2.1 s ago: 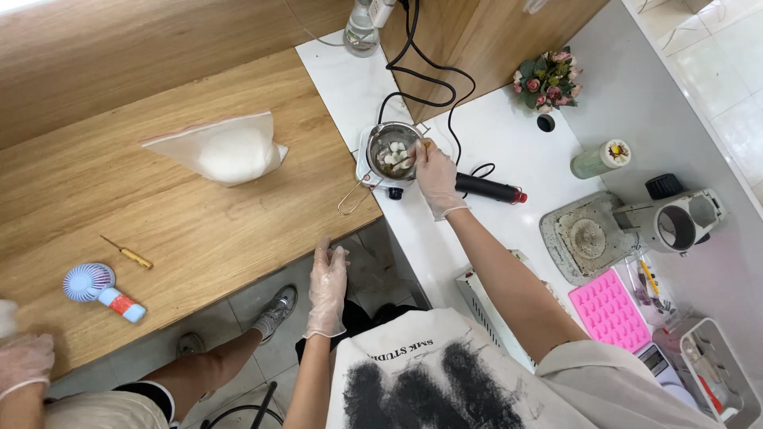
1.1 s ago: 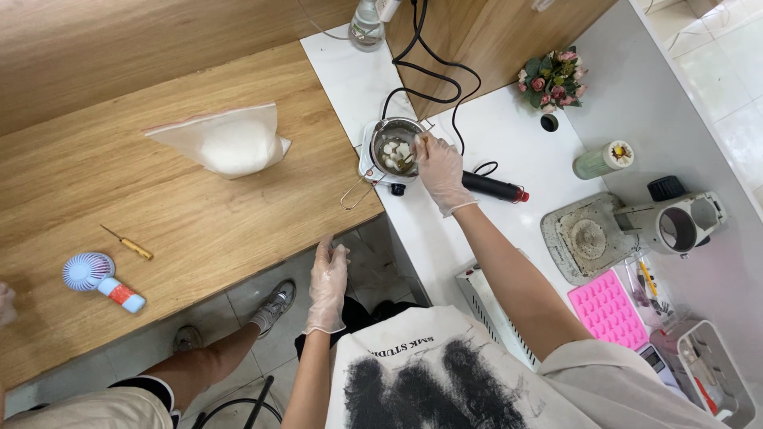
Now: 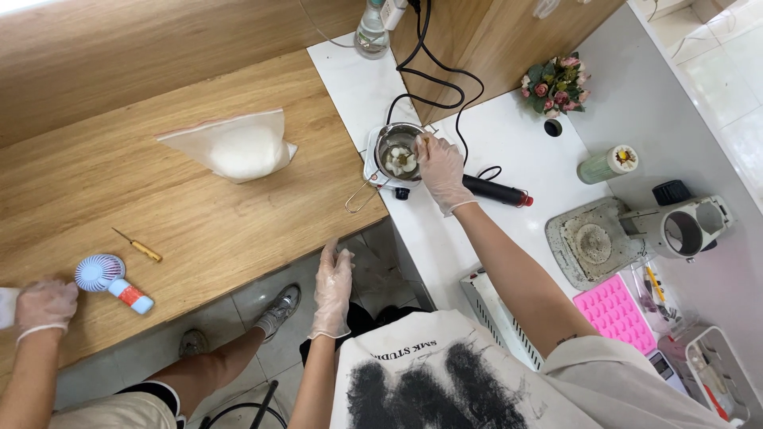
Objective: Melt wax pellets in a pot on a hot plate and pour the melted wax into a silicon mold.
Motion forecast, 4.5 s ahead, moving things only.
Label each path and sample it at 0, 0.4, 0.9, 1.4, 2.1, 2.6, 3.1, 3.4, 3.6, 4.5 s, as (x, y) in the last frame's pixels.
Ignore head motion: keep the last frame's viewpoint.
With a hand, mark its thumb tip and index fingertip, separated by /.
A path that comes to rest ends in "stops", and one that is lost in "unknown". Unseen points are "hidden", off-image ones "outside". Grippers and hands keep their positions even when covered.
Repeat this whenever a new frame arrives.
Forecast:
small gold metal stirring spoon: (411, 153) (411, 144) (409, 144) (408, 148) (409, 143) (417, 147) (426, 156) (429, 151) (427, 152) (421, 156)
right hand: (417, 141)/(421, 144) (415, 131)/(415, 136) (409, 135)/(410, 140) (406, 130)/(407, 134) (407, 132)/(407, 137) (419, 125)/(413, 140) (441, 139)/(436, 150) (443, 142)/(439, 151) (435, 143)/(434, 152) (421, 156)/(426, 154)

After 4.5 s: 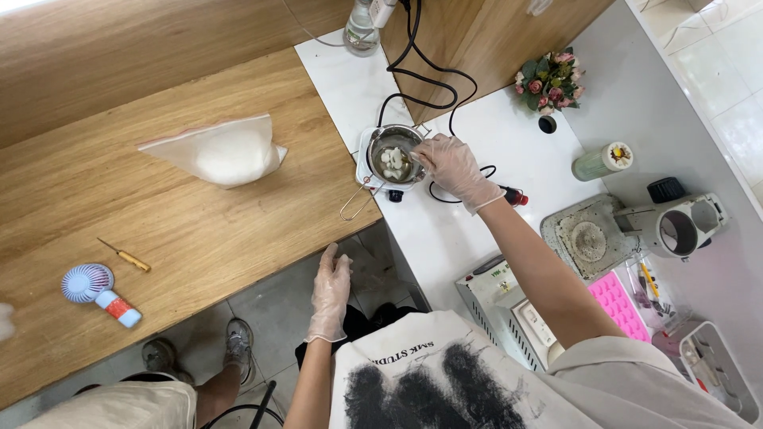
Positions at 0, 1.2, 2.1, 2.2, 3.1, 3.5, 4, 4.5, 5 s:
small gold metal stirring spoon: (412, 156) (413, 155) (414, 156) (411, 159) (407, 145) (410, 156) (410, 151) (406, 149) (408, 141)
left hand: (345, 257)/(334, 246) (345, 257)/(334, 247) (344, 258)/(333, 248) (346, 258)/(333, 247) (365, 209)/(347, 168) (361, 206)/(359, 176) stops
right hand: (413, 156)/(418, 154) (417, 152)/(421, 155) (422, 143)/(421, 151) (420, 142)/(417, 155) (420, 130)/(410, 144) (420, 137)/(414, 151) (418, 138)/(412, 147) (417, 133)/(411, 146) (418, 129)/(411, 141)

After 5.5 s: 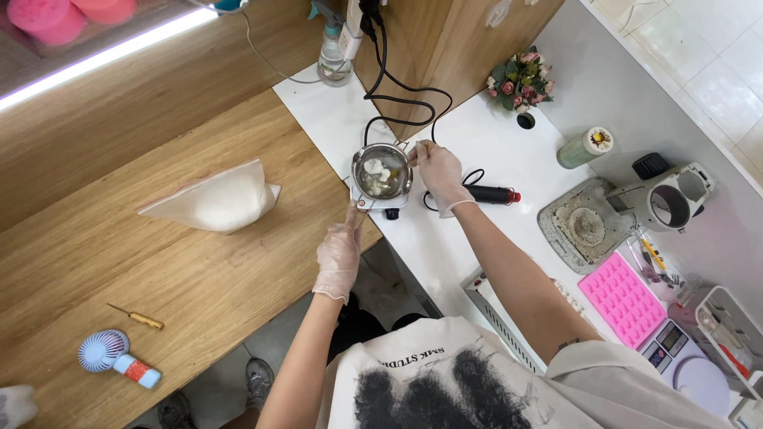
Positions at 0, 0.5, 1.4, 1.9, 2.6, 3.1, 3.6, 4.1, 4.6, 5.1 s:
small gold metal stirring spoon: (407, 163) (398, 173) (400, 160) (402, 171) (394, 168) (392, 165) (397, 165) (402, 169) (400, 174) (397, 177)
right hand: (418, 144)/(412, 156) (407, 150)/(404, 162) (411, 144)/(405, 157) (411, 145)/(406, 159) (401, 151)/(395, 166) (407, 147)/(398, 157) (413, 145)/(406, 158) (416, 145)/(410, 157) (405, 154)/(401, 169) (406, 159)/(401, 172)

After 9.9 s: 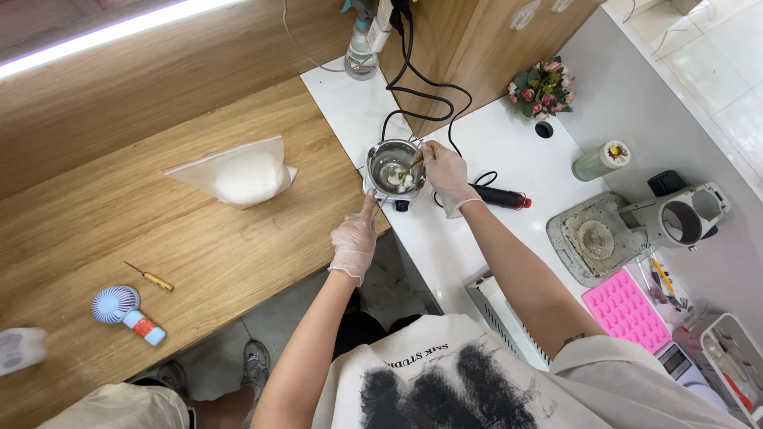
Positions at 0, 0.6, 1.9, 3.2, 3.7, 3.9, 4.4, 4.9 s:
right hand: (424, 145)/(418, 159) (428, 142)/(421, 154) (416, 147)/(414, 156) (407, 144)/(409, 153) (399, 153)/(408, 155) (399, 153)/(407, 157) (401, 158)/(411, 160) (409, 161)/(416, 159)

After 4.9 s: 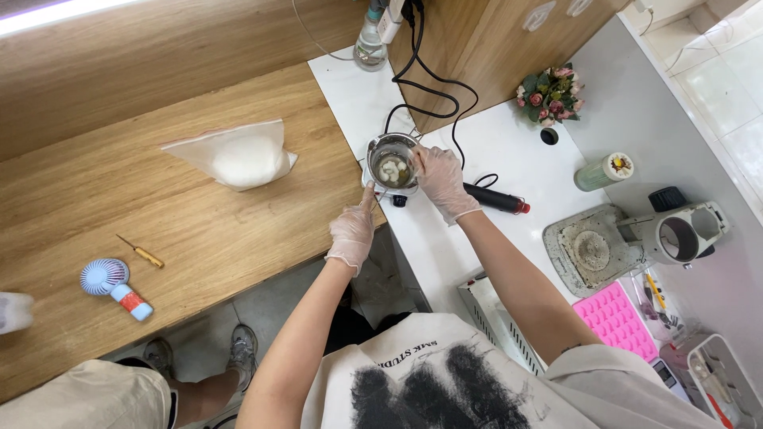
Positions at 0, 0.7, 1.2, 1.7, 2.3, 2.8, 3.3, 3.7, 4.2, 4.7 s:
right hand: (412, 155)/(419, 153) (405, 154)/(413, 157) (404, 150)/(413, 152) (414, 148)/(411, 157) (428, 144)/(423, 156) (427, 146)/(419, 159) (429, 146)/(420, 155) (434, 143)/(427, 153) stops

